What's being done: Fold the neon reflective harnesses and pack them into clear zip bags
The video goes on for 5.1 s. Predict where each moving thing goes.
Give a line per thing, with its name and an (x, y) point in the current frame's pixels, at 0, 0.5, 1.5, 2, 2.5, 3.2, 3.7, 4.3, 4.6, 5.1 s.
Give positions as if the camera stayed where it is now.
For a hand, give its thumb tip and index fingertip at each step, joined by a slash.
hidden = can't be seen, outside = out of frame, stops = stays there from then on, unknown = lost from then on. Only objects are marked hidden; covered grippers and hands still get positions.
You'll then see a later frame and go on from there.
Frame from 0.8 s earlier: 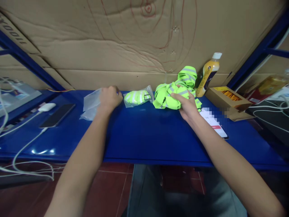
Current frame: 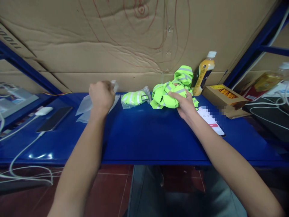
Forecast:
neon reflective harness: (173, 96) (175, 89) (166, 100) (165, 101) (161, 106) (159, 100) (158, 104) (158, 99) (158, 100) (158, 101)
clear zip bag: (113, 89) (146, 87) (127, 104) (128, 106) (129, 110) (129, 102) (128, 106) (125, 101) (125, 108) (127, 110)
left hand: (116, 84)/(114, 89) (145, 96)/(144, 99) (161, 113)/(159, 85) (161, 114)/(157, 85) (160, 115)/(159, 88) (157, 112)/(153, 87) (160, 115)/(154, 93) (157, 110)/(153, 84) (158, 108)/(154, 89) (159, 113)/(152, 85)
right hand: (168, 93)/(174, 86) (178, 84)/(179, 80) (161, 97)/(166, 91) (159, 100)/(161, 95) (155, 102)/(160, 102) (160, 92)/(161, 94) (155, 104)/(158, 103) (157, 95)/(160, 98) (152, 100)/(157, 103) (153, 98)/(157, 98)

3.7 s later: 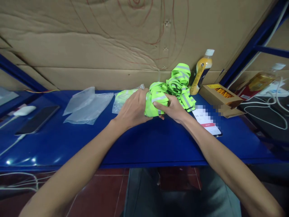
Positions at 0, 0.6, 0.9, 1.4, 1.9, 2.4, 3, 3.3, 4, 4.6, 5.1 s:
neon reflective harness: (155, 103) (155, 98) (155, 99) (155, 100) (156, 98) (155, 101) (154, 102) (152, 102) (150, 104) (147, 102) (150, 107)
clear zip bag: (122, 106) (119, 101) (120, 108) (121, 110) (134, 109) (121, 110) (124, 106) (121, 102) (123, 104) (126, 102) (133, 110)
left hand: (157, 115)/(151, 92) (154, 109)/(150, 82) (155, 108)/(150, 88) (156, 113)/(148, 83) (155, 116)/(149, 84) (157, 114)/(149, 81) (159, 118)/(153, 79) (153, 112)/(150, 88) (150, 111)/(149, 94) (153, 112)/(147, 94) (152, 115)/(153, 98)
right hand: (152, 104)/(155, 102) (153, 94)/(157, 97) (148, 100)/(154, 102) (150, 98)/(153, 97) (152, 106)/(153, 100) (152, 98)/(152, 104) (154, 101)/(157, 103) (154, 99)/(158, 102) (149, 97)/(155, 102) (151, 99)/(152, 96) (150, 107)/(154, 109)

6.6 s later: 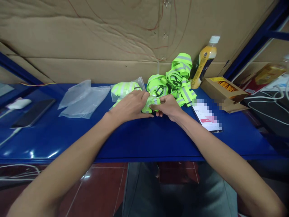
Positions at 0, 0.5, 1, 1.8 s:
neon reflective harness: (149, 104) (151, 98) (151, 105) (141, 106)
clear zip bag: (142, 105) (145, 100) (141, 106) (134, 104)
left hand: (152, 115)/(148, 101) (151, 108)/(152, 93) (153, 99)/(154, 92) (147, 90)/(153, 90)
right hand: (146, 107)/(154, 108) (151, 98)/(157, 102) (154, 106)/(157, 104) (148, 104)/(151, 111)

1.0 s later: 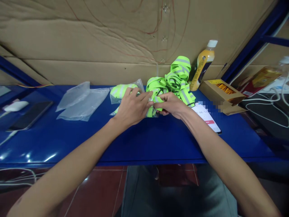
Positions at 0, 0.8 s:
neon reflective harness: (150, 107) (140, 108)
clear zip bag: (140, 108) (133, 107)
left hand: (152, 102)/(153, 95) (146, 93)/(152, 92)
right hand: (153, 108)/(156, 107) (147, 107)/(150, 114)

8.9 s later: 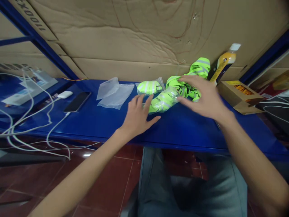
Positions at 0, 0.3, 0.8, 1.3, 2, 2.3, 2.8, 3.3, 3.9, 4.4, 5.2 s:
neon reflective harness: (163, 102) (166, 97) (165, 93) (160, 101) (144, 82) (132, 87) (132, 88) (134, 89) (136, 86) (145, 79) (145, 79)
clear zip bag: (163, 102) (166, 97) (164, 93) (160, 100) (145, 81) (133, 86) (134, 87) (135, 87) (138, 85) (147, 78) (147, 78)
neon reflective harness: (175, 84) (175, 84) (175, 84) (175, 84) (177, 84) (177, 84) (177, 84) (177, 84) (174, 86) (185, 93) (170, 100)
left hand: (159, 118)/(153, 99) (169, 107)/(158, 97) (173, 99)/(167, 90) (169, 95)/(169, 90) (157, 64)/(148, 64) (153, 75)/(141, 70) (150, 80)/(143, 81) (151, 84)/(149, 81) (159, 82)/(158, 77) (183, 94)/(179, 82) unknown
right hand: (174, 103)/(174, 84) (169, 101)/(172, 94) (165, 89)/(175, 94) (166, 86)/(168, 92) (168, 95)/(166, 97) (167, 96)/(165, 97) (167, 96)/(166, 96) (172, 93)/(169, 91) (177, 93)/(176, 90) unknown

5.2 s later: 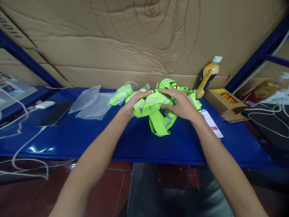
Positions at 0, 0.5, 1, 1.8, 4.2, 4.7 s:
neon reflective harness: (157, 110) (168, 104) (169, 110) (166, 119) hidden (156, 113)
neon reflective harness: (181, 92) (169, 74) (187, 97) stops
right hand: (161, 106)/(156, 91) (178, 85)/(177, 91) unknown

